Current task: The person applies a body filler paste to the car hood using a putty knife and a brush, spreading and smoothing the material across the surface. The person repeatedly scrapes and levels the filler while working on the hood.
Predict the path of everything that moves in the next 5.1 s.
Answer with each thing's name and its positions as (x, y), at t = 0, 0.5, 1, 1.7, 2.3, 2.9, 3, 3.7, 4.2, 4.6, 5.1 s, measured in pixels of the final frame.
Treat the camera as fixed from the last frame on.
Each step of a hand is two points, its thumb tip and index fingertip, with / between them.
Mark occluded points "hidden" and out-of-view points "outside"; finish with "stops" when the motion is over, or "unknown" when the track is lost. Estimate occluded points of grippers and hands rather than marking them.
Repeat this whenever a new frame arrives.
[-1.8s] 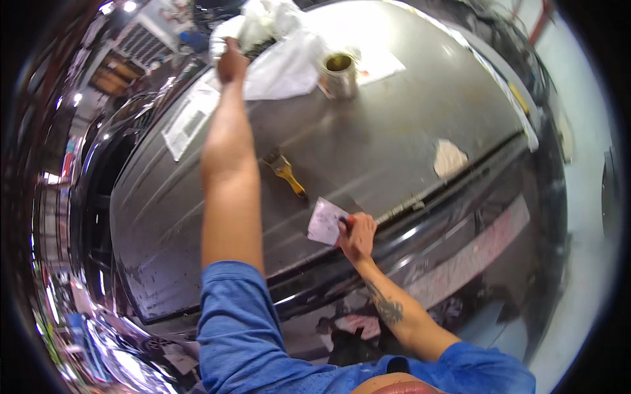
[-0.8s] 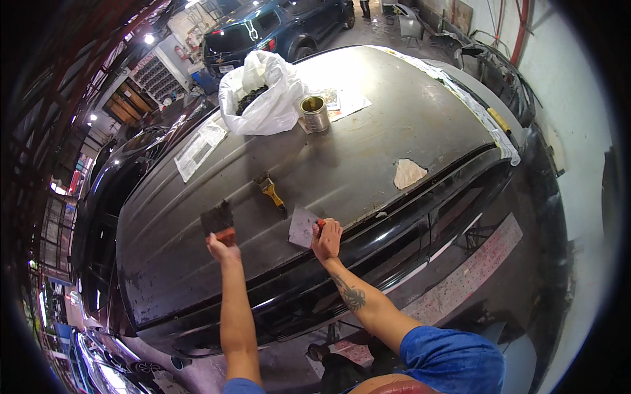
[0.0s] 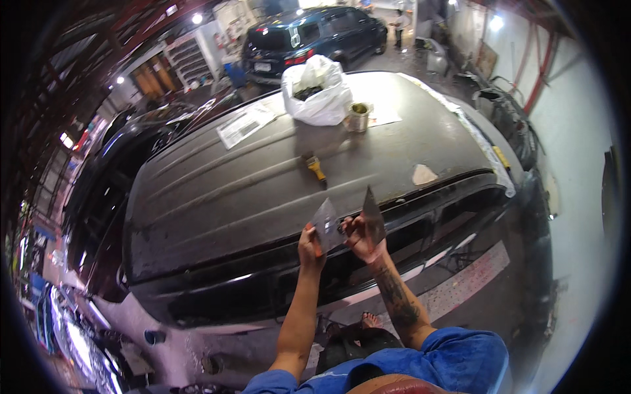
metal scraper with orange grip: (324, 225) (322, 246) (297, 269) (357, 257) (371, 253) (423, 240) (426, 239) (436, 236) (432, 240) (415, 246) (386, 256)
metal scraper with orange grip: (373, 216) (369, 239) (405, 261) (474, 238) (481, 229) (460, 221) (456, 223) (496, 219) (486, 210) (464, 210) (430, 230)
left hand: (314, 229)/(320, 219) (314, 242)/(322, 229) (287, 272)/(290, 264) (347, 261)/(350, 252) (362, 258)/(364, 248) (408, 241)/(416, 234) (414, 239)/(422, 233) (430, 238)/(432, 230) (425, 247)/(425, 242) (411, 259)/(410, 254) (386, 267)/(385, 264)
right hand: (367, 214)/(364, 220) (364, 232)/(355, 241) (403, 257)/(394, 263) (470, 236)/(468, 240) (479, 228)/(478, 233) (467, 213)/(462, 227) (463, 215)/(457, 227) (501, 214)/(493, 218) (490, 211)/(490, 215) (468, 206)/(465, 211) (435, 224)/(429, 226)

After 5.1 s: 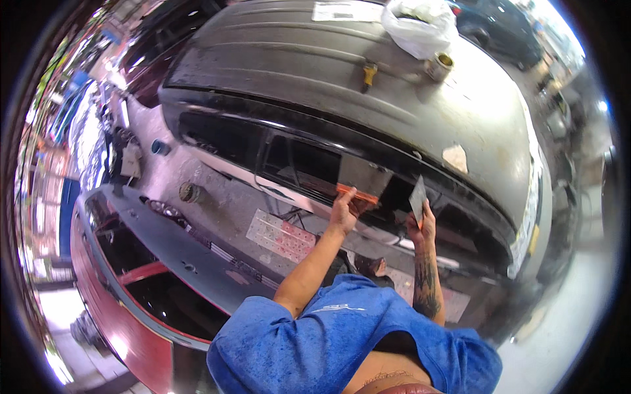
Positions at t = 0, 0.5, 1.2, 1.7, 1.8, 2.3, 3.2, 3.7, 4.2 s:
metal scraper with orange grip: (362, 180) (350, 161) (400, 140) (342, 104) (346, 107) (354, 116) (355, 107) (368, 106) (375, 100)
metal scraper with orange grip: (418, 201) (387, 179) (412, 159) (452, 93) (462, 67) (441, 76) (397, 96) (394, 123) (419, 131)
left hand: (353, 189)/(355, 186) (345, 171)/(347, 169) (388, 150)/(394, 146) (332, 104)/(326, 105) (335, 108)/(330, 102) (338, 114)/(334, 110) (336, 111)/(338, 109) (347, 104)/(348, 101) (365, 104)/(365, 101)
right hand: (427, 200)/(420, 196) (399, 179)/(400, 178) (423, 159)/(423, 153) (464, 98)/(462, 93) (466, 73)/(469, 64) (453, 20)/(450, 21) (401, 106)/(400, 103) (397, 125)/(397, 116) (432, 134)/(428, 137)

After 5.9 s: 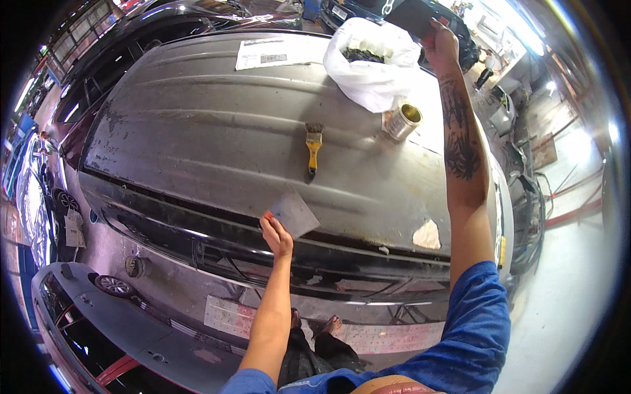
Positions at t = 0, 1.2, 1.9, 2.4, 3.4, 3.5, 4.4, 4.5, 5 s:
metal scraper with orange grip: (293, 216) (291, 234) (279, 218) (286, 214) (286, 219) (286, 218) (281, 217) (281, 217) (278, 213)
metal scraper with orange grip: (414, 16) (309, 186) (251, 195) (261, 193) stops
yellow-handled paintbrush: (314, 149) (314, 149) (314, 149) (320, 135) (417, 108) (418, 114) (428, 119) (437, 122) (465, 217)
left hand: (273, 218)/(272, 216) (263, 229)/(269, 221) (254, 215)/(261, 213) (262, 216)/(265, 213) (263, 217)/(262, 218) (263, 217)/(262, 217) (260, 215)/(259, 216) (259, 214)/(258, 214) (255, 211)/(252, 208)
right hand: (431, 23)/(433, 18) (325, 192)/(323, 195) (319, 176)/(326, 182) (326, 145)/(334, 151) (428, 103)/(434, 97) (426, 105)/(431, 99) (447, 125)/(445, 130) (456, 133)/(453, 137) (483, 223)/(478, 230)

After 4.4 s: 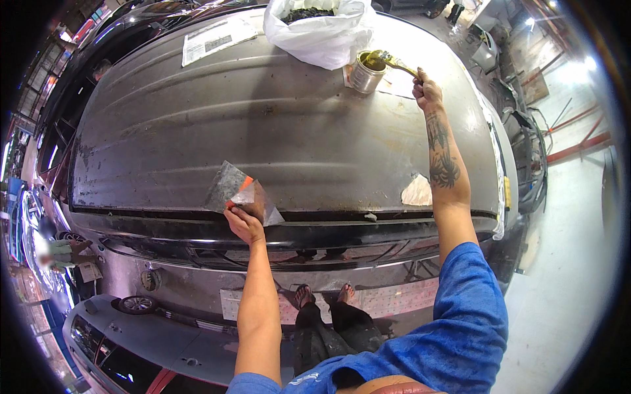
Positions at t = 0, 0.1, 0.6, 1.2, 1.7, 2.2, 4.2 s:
metal scraper with orange grip: (256, 203) (256, 203) (252, 200) (256, 202) (351, 220) (347, 217) (287, 214)
metal scraper with orange grip: (227, 186) (228, 185) (226, 184) (236, 182) (356, 187) (353, 185) (292, 179)
yellow-handled paintbrush: (394, 64) (405, 66) (457, 170) (426, 205) (435, 214) (448, 204) (454, 201)
left hand: (233, 207)/(235, 207) (233, 206)/(233, 206) (227, 204)/(226, 201) (232, 206)/(236, 198) (332, 201)/(340, 197) (327, 199)/(337, 194) (268, 203)/(268, 191)
right hand: (419, 67)/(417, 73) (430, 74)/(428, 79) (479, 172)/(475, 180) (431, 211)/(433, 204) (437, 212)/(438, 205) (437, 207)/(438, 200) (453, 202)/(448, 201)

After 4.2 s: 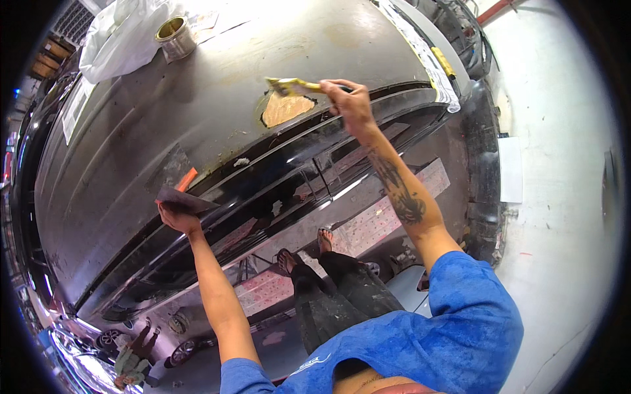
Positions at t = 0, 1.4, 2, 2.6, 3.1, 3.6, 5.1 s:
metal scraper with orange grip: (187, 202) (191, 189) (149, 222) (161, 221) (163, 224) (155, 221) (93, 277)
metal scraper with orange grip: (173, 170) (175, 164) (129, 205) (141, 206) (142, 208) (141, 203) hidden
yellow-handled paintbrush: (300, 86) (290, 102) (306, 95) (180, 6) (186, 21) (205, 3) (40, 207)
left hand: (163, 204)/(161, 193) (163, 200)/(164, 187) (131, 237)/(130, 227) (143, 239)/(140, 228) (145, 241)/(144, 231) (141, 231)/(145, 223) (88, 289)/(88, 280)
right hand: (325, 88)/(323, 91) (308, 116)/(304, 107) (323, 94)/(321, 87) outside (182, 12)/(192, 14) outside (44, 194)/(48, 197)

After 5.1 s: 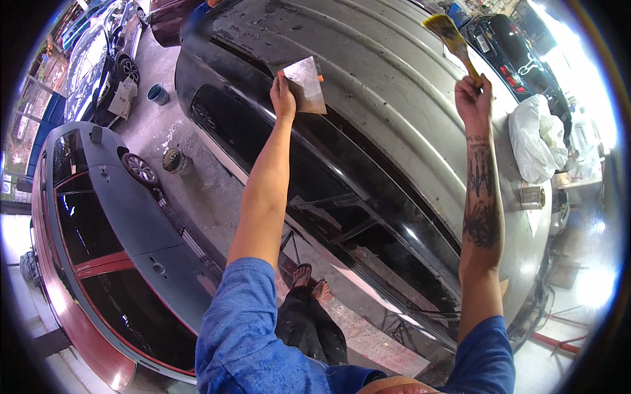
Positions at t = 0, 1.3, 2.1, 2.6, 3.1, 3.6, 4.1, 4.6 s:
metal scraper with orange grip: (305, 87) (322, 92) (322, 87) stops
yellow-handled paintbrush: (456, 44) (286, 6) (250, 19) (222, 30) (247, 36) (265, 31) (263, 36) (260, 22)
left hand: (281, 73)/(291, 73) (302, 90)/(301, 94) (304, 88)/(304, 91) stops
right hand: (482, 72)/(476, 76) (291, 5)/(293, 3) (258, 16)/(258, 13) (231, 27)/(232, 24) (255, 34)/(253, 31) (271, 10)/(277, 16) (270, 13)/(277, 19) (264, 3)/(274, 10)

